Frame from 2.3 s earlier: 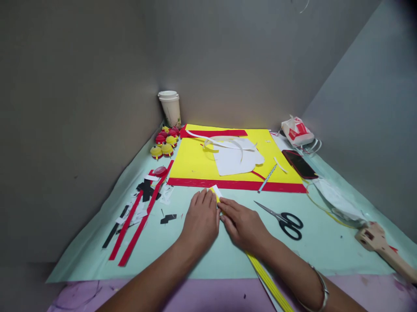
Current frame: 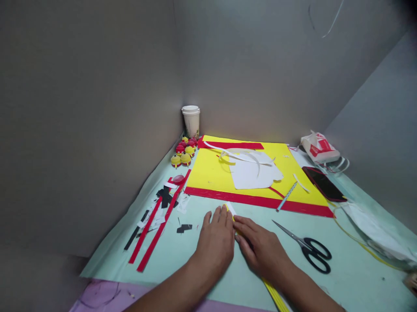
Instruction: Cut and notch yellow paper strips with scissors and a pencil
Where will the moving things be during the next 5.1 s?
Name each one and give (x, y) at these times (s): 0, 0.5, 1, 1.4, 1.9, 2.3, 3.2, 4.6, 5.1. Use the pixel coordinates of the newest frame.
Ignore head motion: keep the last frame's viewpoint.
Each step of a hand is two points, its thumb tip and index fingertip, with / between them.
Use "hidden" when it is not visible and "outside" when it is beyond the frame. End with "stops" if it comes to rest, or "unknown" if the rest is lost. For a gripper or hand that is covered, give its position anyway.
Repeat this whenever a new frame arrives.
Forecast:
long yellow and white paper strips: (268, 285) (268, 286) (269, 287) (269, 287) (268, 285) (268, 286) (242, 235) stops
right hand: (242, 238)/(230, 224) (242, 238)/(230, 224) (242, 237)/(231, 225) (242, 237)/(231, 224) (242, 238)/(230, 224) (242, 238)/(231, 225) (251, 245)/(242, 238) (252, 247)/(242, 241) (252, 247)/(242, 241)

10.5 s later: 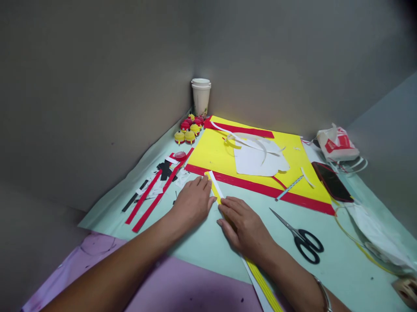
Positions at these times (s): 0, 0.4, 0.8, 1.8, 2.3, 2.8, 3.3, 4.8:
long yellow and white paper strips: (219, 198) (219, 200) (219, 201) (218, 198) (219, 201) (235, 237) stops
left hand: (214, 197)/(212, 182) (213, 197)/(212, 182) (213, 197)/(211, 182) (213, 197)/(210, 182) (214, 197)/(211, 181) (218, 199)/(212, 183) (218, 203)/(213, 183) (218, 205)/(212, 182)
right hand: (223, 220)/(217, 207) (223, 220)/(216, 210) (223, 221)/(215, 211) (223, 223)/(214, 213) (222, 226)/(215, 213) (235, 219)/(221, 211) (230, 222)/(220, 209) (227, 223)/(218, 213)

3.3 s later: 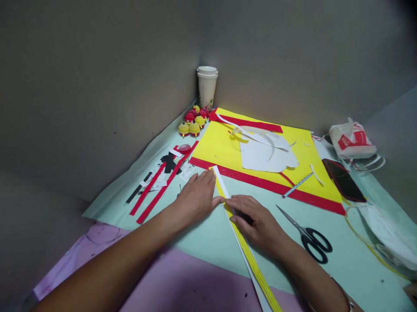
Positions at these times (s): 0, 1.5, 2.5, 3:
right hand: (234, 217)/(224, 204) (232, 218)/(222, 207) (241, 233)/(228, 217) (246, 257)/(237, 237)

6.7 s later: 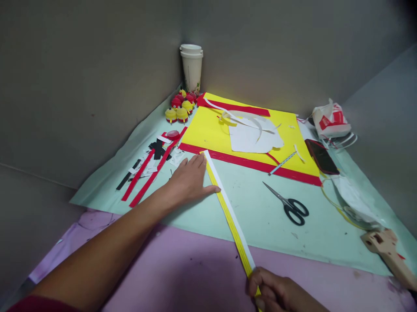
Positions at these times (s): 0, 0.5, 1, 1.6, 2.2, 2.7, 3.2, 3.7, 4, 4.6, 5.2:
long yellow and white paper strips: (230, 218) (230, 217) (229, 214) (234, 233) (233, 231) (226, 210) stops
light blue pencil: (283, 163) (283, 163) (283, 163) (283, 163) (283, 163) (287, 157) (305, 148) (235, 148) (233, 152) (221, 170) (229, 162)
left hand: (219, 189)/(207, 159) (221, 192)/(208, 159) (220, 193)/(207, 159) (214, 190)/(205, 161) (211, 188)/(205, 161) (218, 192)/(206, 160) stops
right hand: (248, 303)/(256, 303) (249, 308)/(256, 309) (265, 253)/(259, 255) (216, 204)/(209, 189) (210, 202)/(205, 184) (279, 171)/(272, 171) (299, 144)/(315, 149) (224, 141)/(226, 146) (220, 148)/(218, 147) (211, 168)/(205, 162) (221, 156)/(212, 148)

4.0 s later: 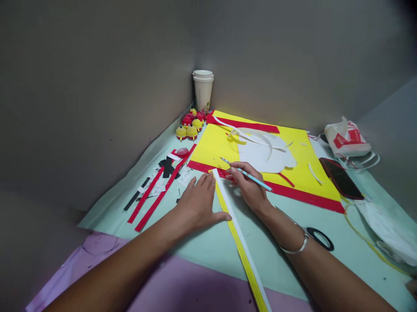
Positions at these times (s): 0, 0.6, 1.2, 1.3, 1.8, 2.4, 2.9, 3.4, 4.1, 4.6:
light blue pencil: (246, 174) (233, 194) (242, 186) (245, 183) (240, 182) (239, 183) (240, 187) (239, 192) (247, 206) (257, 222)
right hand: (232, 170)/(229, 168) (223, 189)/(215, 183) (233, 179)/(223, 169) (235, 174)/(224, 171) (229, 176)/(224, 176) (228, 176)/(222, 177) (229, 180)/(222, 181) (230, 185)/(223, 186) (235, 196)/(227, 196) (242, 210)/(233, 211)

